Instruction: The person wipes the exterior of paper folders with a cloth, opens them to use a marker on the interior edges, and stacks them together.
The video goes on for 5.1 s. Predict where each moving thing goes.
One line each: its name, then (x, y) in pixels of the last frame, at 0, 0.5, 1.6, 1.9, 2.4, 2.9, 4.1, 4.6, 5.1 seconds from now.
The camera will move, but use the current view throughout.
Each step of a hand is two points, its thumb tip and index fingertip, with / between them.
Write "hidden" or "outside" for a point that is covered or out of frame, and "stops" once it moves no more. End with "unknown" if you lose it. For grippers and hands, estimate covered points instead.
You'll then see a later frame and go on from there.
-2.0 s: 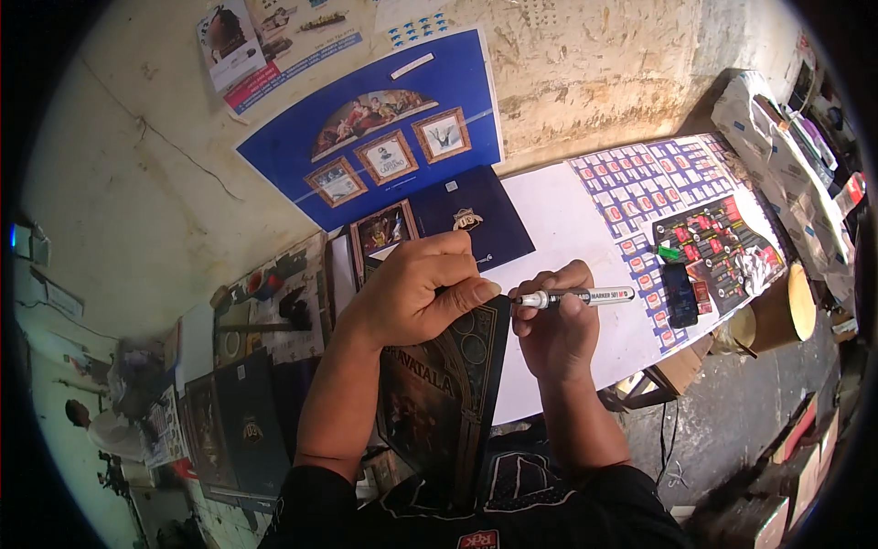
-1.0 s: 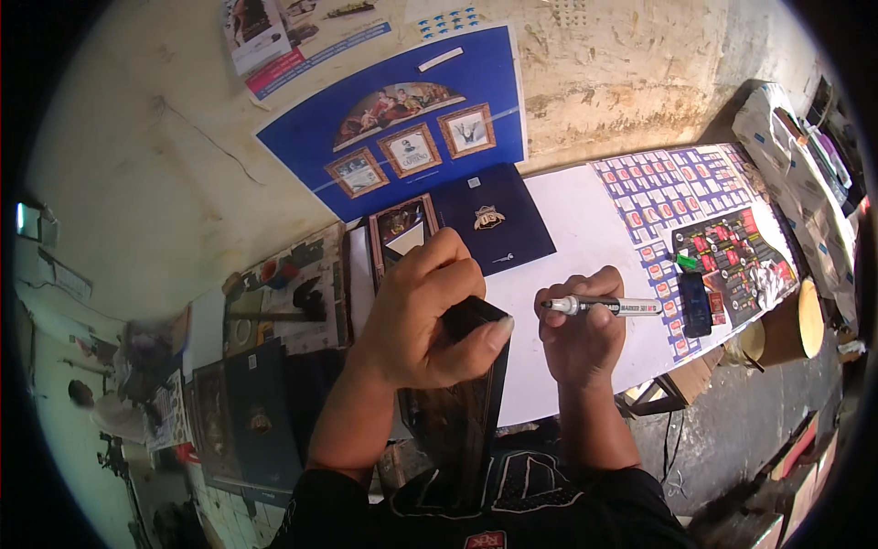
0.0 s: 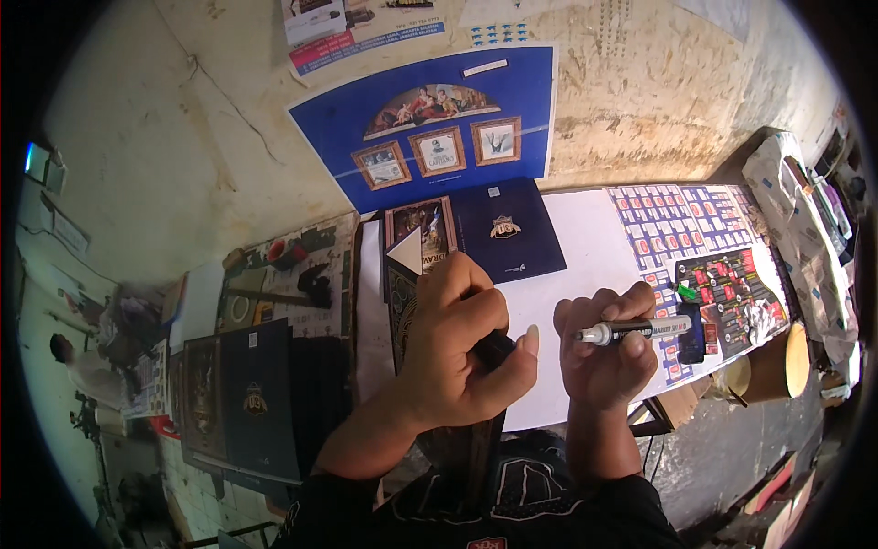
whiteboard marker: (631, 331) (608, 331) (591, 360) (585, 353) (589, 364) (590, 371) (531, 397) (527, 412) (534, 413)
navy illustrated folder with tan interior: (446, 391) (450, 398) (445, 403) (442, 404) (439, 405) (437, 406) (401, 410) stops
left hand: (522, 345)/(485, 340) (530, 356)/(501, 341) (528, 375)/(496, 350) (521, 381)/(491, 355) (518, 382)/(490, 356) (523, 388)/(489, 359) (455, 418)/(424, 387) (447, 418)/(418, 387) (450, 421)/(420, 393)
right hand: (638, 335)/(612, 311) (607, 342)/(587, 315) (568, 387)/(572, 337) (563, 383)/(572, 337) (553, 376)/(571, 344) (554, 389)/(573, 353) (476, 410)/(494, 387) (466, 413)/(483, 397) (476, 417)/(492, 398)

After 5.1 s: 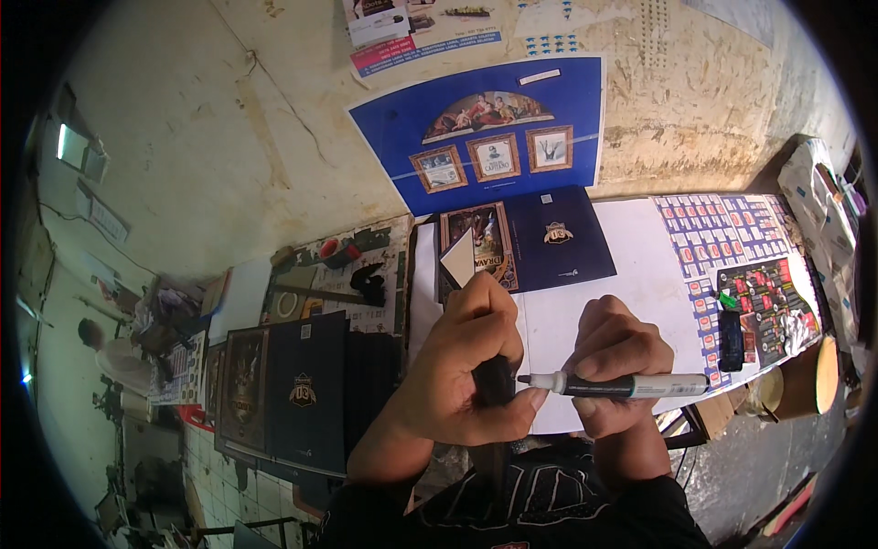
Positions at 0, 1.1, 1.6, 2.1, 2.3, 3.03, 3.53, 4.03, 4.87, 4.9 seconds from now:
whiteboard marker: (613, 386) (607, 363) (607, 346) (625, 342) (630, 353) (483, 363) (437, 406) (458, 391) hidden hidden
navy illustrated folder with tan interior: (483, 391) (481, 384) (486, 382) (509, 387) (515, 386) (481, 369) (486, 398) (490, 394) (447, 316) (450, 303)
left hand: (532, 397)/(506, 370) (523, 407)/(490, 382) (525, 402)/(493, 375) (535, 399)/(504, 372) (541, 404)/(506, 374) (283, 314)/(375, 340) (308, 319)/(369, 348) (318, 303)/(379, 336) (308, 115)/(340, 150) (309, 120)/(340, 148)
right hand: (558, 393)/(578, 371) (550, 385)/(562, 351) (557, 377)/(566, 344) (576, 371)/(584, 341) (580, 379)/(587, 352) (437, 383)/(439, 344) (411, 418)/(418, 369) (435, 407)/(445, 365) (559, 292)/(556, 284) (573, 291)/(566, 281)

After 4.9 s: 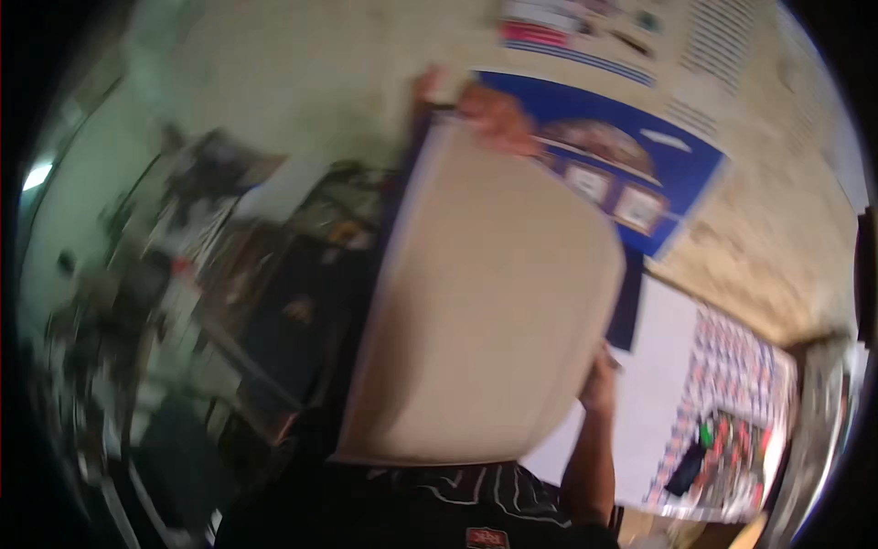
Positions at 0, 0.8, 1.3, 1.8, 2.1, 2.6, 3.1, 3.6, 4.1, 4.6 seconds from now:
whiteboard marker: hidden (489, 276) (377, 352) (335, 329) (458, 212) (720, 348) (708, 448) (690, 461) (622, 523) outside
navy illustrated folder with tan interior: (483, 295) (567, 275) stops
navy illustrated folder with tan interior: (281, 305) (281, 305) (281, 305) (277, 307) (297, 246) (508, 320) (568, 406) (577, 436) (560, 459) (532, 523)
left hand: (454, 70)/(473, 115) (210, 415)/(211, 412) (226, 414)/(222, 406) (224, 401)/(221, 394) (241, 384)/(238, 374) (379, 381)/(384, 374) (474, 375)/(471, 370) (514, 445)/(553, 403) (521, 469)/(559, 444) (516, 519)/(518, 478)
right hand: (592, 349)/(592, 336) (481, 276)/(481, 240) (367, 364)/(364, 354) (336, 338)/(315, 327) (406, 187)/(420, 170) (708, 315)/(702, 317) (704, 406)/(698, 408) (706, 439)/(726, 418) (587, 521)/(614, 497) outside/(611, 543)

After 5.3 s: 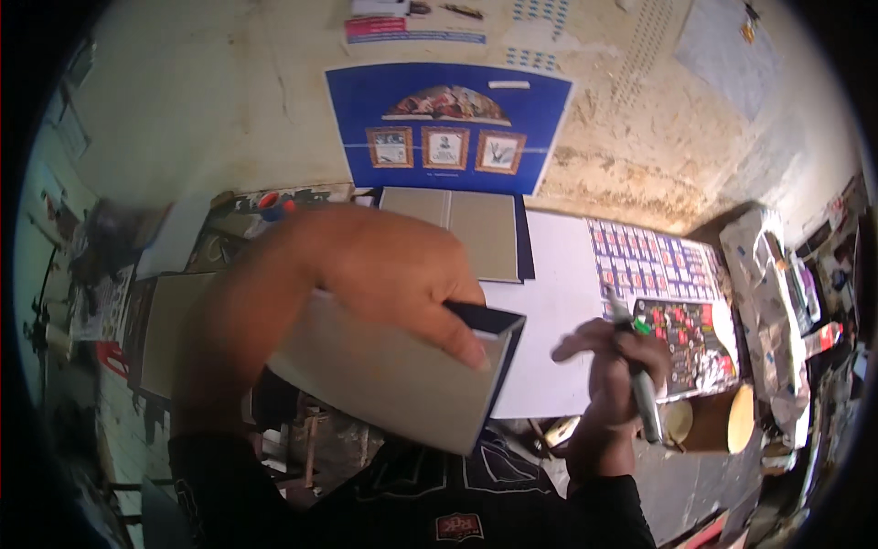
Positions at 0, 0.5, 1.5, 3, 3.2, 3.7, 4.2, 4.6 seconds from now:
whiteboard marker: (635, 368) (568, 407) (553, 381) stops
navy illustrated folder with tan interior: (405, 368) (457, 366) (484, 350) stops
left hand: (478, 365)/(438, 333) (528, 358)/(521, 336) (545, 340)/(545, 329) stops
right hand: (608, 371)/(610, 331) (562, 389)/(571, 381) (545, 379)/(554, 365) stops

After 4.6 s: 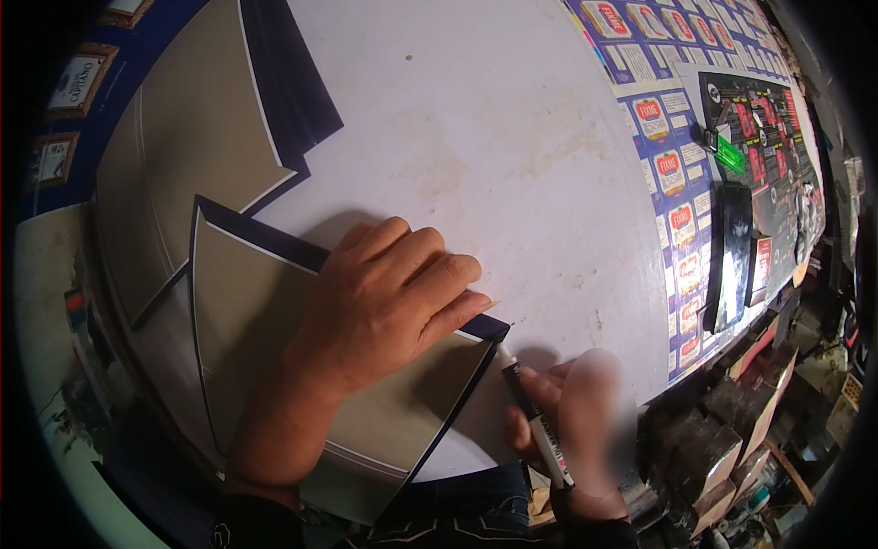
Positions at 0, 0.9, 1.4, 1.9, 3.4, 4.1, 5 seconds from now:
whiteboard marker: (532, 414) (603, 396) hidden hidden hidden hidden hidden
navy illustrated folder with tan interior: (336, 373) (303, 466) hidden hidden hidden hidden hidden
left hand: (483, 299)/(468, 276) (475, 336)/(392, 356) unknown
right hand: (518, 400)/(534, 369) (586, 383)/(611, 343) unknown

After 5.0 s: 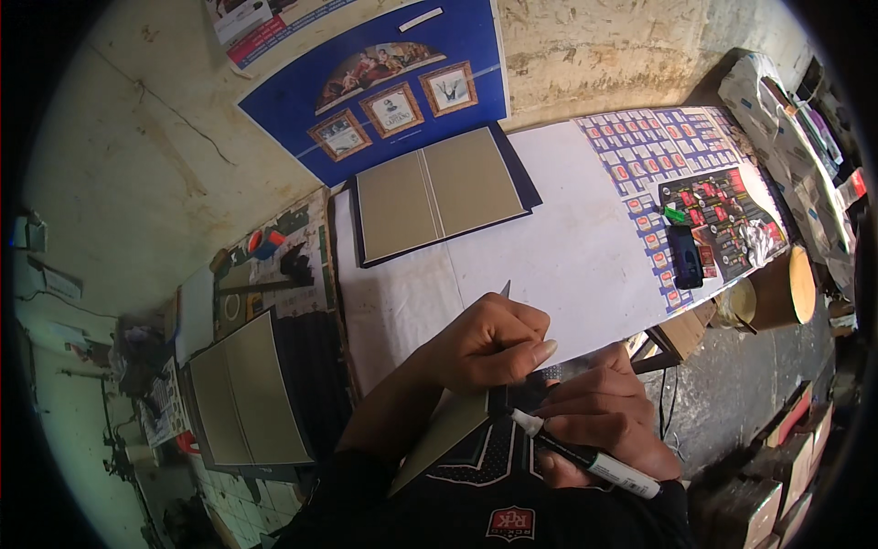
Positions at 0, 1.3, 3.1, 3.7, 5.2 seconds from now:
whiteboard marker: (583, 456) (681, 354) (314, 370) (421, 370) (440, 272)
navy illustrated folder with tan interior: (450, 416) (342, 290) hidden hidden hidden
navy illustrated folder with tan interior: (247, 394) (247, 394) (247, 394) (249, 439) (433, 315)
left hand: (533, 350)/(495, 362) (145, 188)/(166, 215) (297, 531)/(316, 534) (225, 430)/(234, 440) (439, 350)/(425, 341)
right hand: (532, 448)/(559, 424) (663, 329)/(673, 311) (315, 381)/(294, 369) (416, 377)/(403, 381) (436, 283)/(429, 273)

